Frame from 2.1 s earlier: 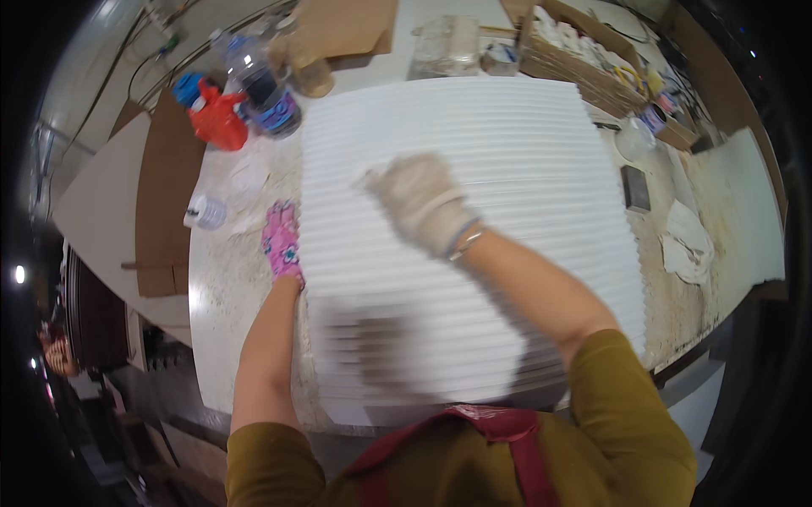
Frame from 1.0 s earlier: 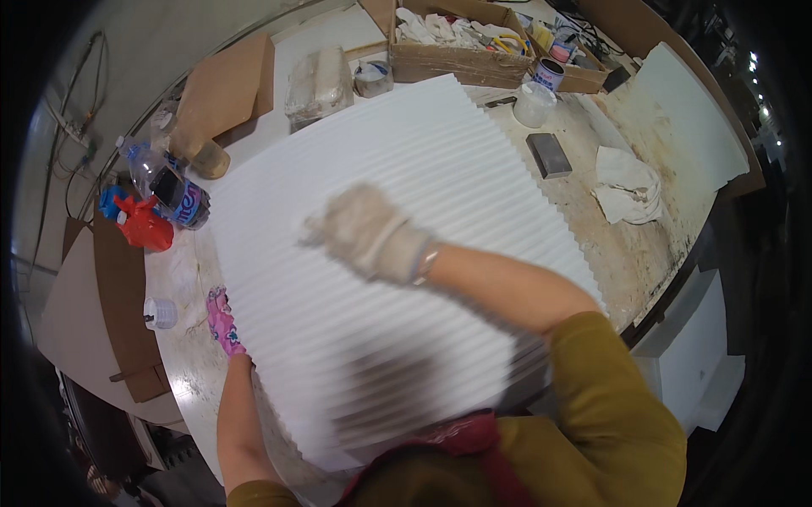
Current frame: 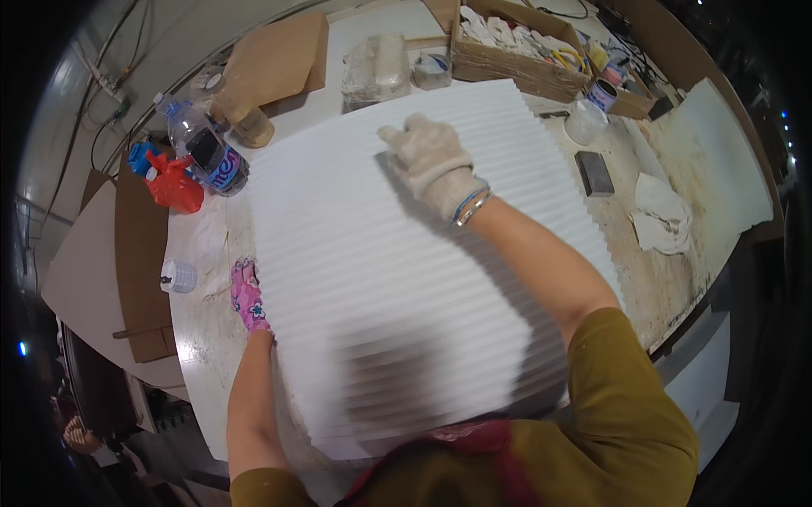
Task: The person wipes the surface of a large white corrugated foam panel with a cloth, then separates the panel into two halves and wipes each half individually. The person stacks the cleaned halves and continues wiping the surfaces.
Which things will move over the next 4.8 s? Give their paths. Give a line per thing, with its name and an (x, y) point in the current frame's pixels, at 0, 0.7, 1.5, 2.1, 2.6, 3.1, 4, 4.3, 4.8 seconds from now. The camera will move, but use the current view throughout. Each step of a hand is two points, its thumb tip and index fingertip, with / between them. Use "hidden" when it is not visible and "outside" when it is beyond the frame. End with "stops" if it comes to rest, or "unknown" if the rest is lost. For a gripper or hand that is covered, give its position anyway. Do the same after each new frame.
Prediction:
small white cloth wad: (384, 134) (273, 214) (558, 106) (534, 97) (404, 132) (321, 187) (485, 78) (416, 93) (518, 78)
right hand: (401, 154)/(404, 142) (295, 219)/(297, 211) (533, 104)/(545, 109) (545, 110)/(544, 101) (407, 137)/(417, 138) (339, 181)/(343, 176) (484, 87)/(486, 82) (447, 102)/(448, 97) (529, 89)/(528, 81)

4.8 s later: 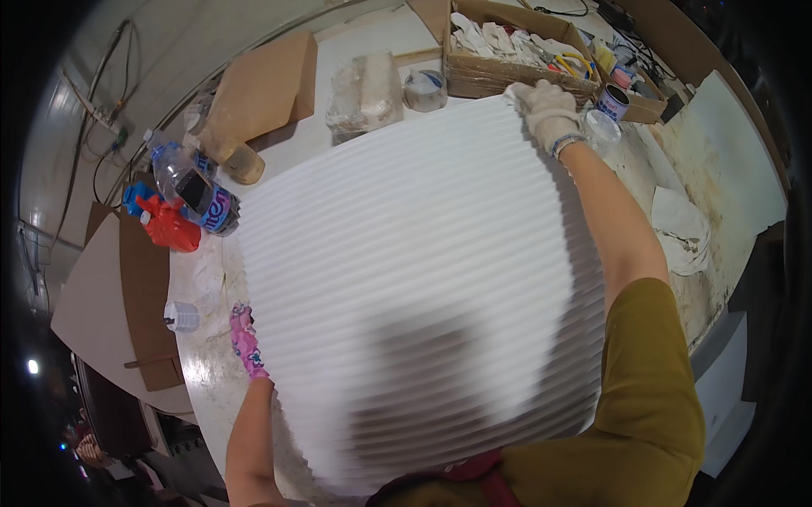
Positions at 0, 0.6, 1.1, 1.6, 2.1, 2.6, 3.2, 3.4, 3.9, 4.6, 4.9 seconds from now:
small white cloth wad: (511, 93) (523, 93) (304, 185) (317, 173) (431, 112) (287, 278) (254, 277) (245, 241) (255, 239) (271, 222) (254, 212)
right hand: (524, 104)/(522, 95) (531, 96)/(527, 88) (326, 191)/(321, 186) (339, 168)/(344, 159) (424, 122)/(449, 112) (312, 244)/(313, 241) (271, 257)/(264, 254) (264, 252)/(253, 245) (270, 240)/(269, 232) (281, 231)/(277, 222) (268, 227)/(265, 219)

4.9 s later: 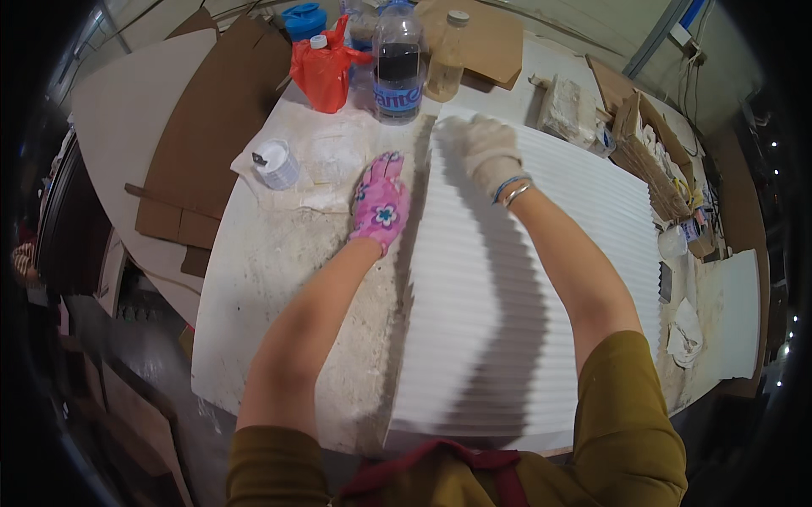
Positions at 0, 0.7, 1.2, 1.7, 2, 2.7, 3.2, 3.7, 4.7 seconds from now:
small white cloth wad: (448, 125) (405, 143) (509, 156) (472, 115) (474, 100) (489, 103) (483, 111) (491, 120) (468, 123)
right hand: (455, 147)/(451, 139) (440, 148)/(437, 142) (534, 169)/(535, 164) (470, 139)/(467, 128) (472, 115)/(469, 110) (478, 126)/(482, 117) (505, 133)/(504, 124) (511, 132)/(517, 133) (479, 141)/(480, 132)

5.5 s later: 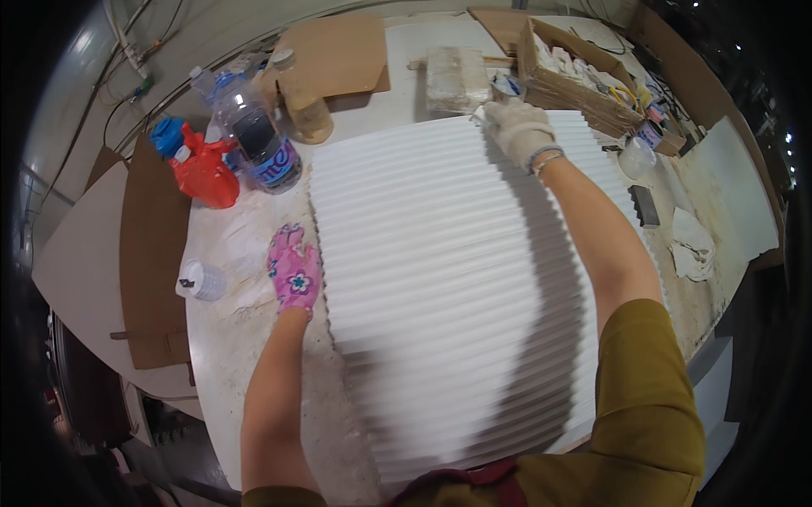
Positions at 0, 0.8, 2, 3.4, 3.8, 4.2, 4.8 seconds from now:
small white cloth wad: (483, 114) (342, 180) (311, 219) (479, 134) (512, 109) (476, 122) (471, 115)
left hand: (309, 248)/(300, 230) (315, 244)/(305, 226) (311, 244)/(302, 226) (280, 340)/(278, 318) (280, 340)/(277, 319) (287, 341)/(284, 319) (276, 340)/(278, 322)
right hand: (501, 124)/(507, 118) (372, 182)/(382, 173) (352, 215)/(336, 201) (511, 135)/(511, 132) (517, 121)/(518, 121) (481, 132)/(483, 129) (494, 128)/(495, 123)

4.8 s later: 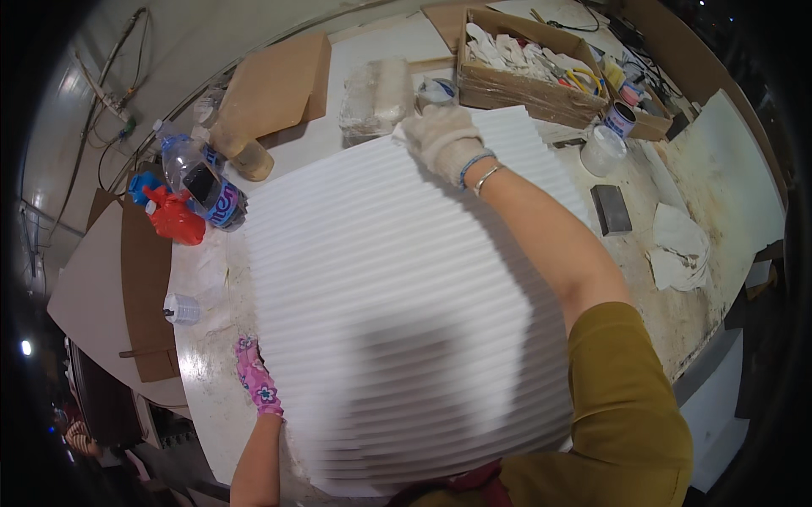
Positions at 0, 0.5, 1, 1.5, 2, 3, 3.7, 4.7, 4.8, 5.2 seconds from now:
small white cloth wad: (401, 131) (452, 152) (584, 175) (590, 201) (534, 223) (354, 333) (510, 250) (274, 360) (347, 389) (624, 394)
left hand: (249, 355)/(252, 339) (252, 350)/(248, 333) (250, 345)/(250, 330) (265, 339)/(255, 322) (265, 334)/(254, 319) (277, 332)/(261, 318) (289, 338)/(276, 320) (287, 334)/(285, 322) (280, 330)/(279, 317) (260, 414)/(251, 394)
right hand: (426, 140)/(429, 134) (479, 151)/(492, 141) (563, 181)/(572, 181) (572, 212)/(572, 187) (522, 243)/(531, 231) (410, 318)/(412, 300) (504, 261)/(510, 240) (282, 383)/(287, 356) (351, 414)/(356, 380) (624, 395)/(637, 374)

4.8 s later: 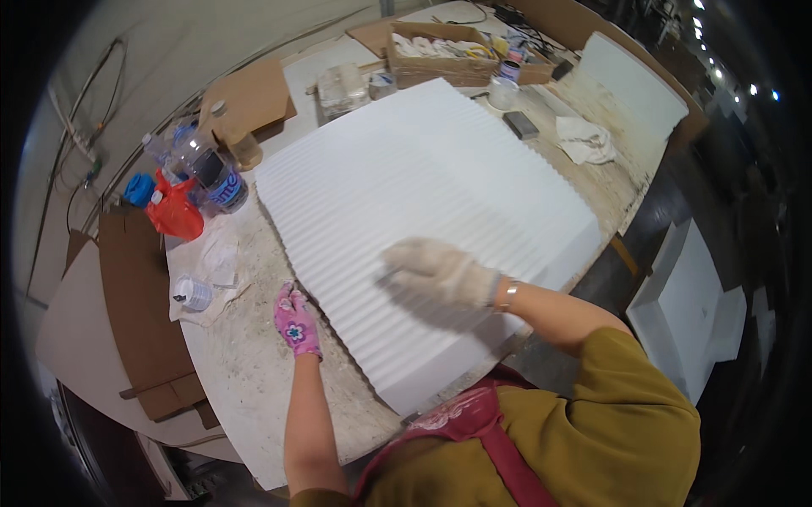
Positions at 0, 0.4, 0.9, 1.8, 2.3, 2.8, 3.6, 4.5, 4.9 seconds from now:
small white cloth wad: (384, 262) (591, 237) hidden hidden hidden hidden hidden hidden hidden
large white rag: (585, 141) (585, 141) (585, 141) (575, 174) (500, 288) (527, 247) (592, 175) (599, 221) (572, 228)
left hand: (292, 292)/(288, 283) (297, 367)/(282, 353) (466, 364)/(462, 359) (467, 362)/(464, 357) (479, 359)/(490, 342) (482, 360)/(491, 346) (479, 354)/(491, 340) (486, 348)/(500, 332) (485, 347)/(498, 331)
right hand: (397, 277)/(388, 260) (591, 235)/(592, 221) (594, 164)/(597, 153) (589, 167)/(586, 163) (514, 286)/(505, 274) (555, 244)/(553, 222) (574, 204)/(578, 188) (555, 261)/(565, 250) (547, 265)/(555, 267)

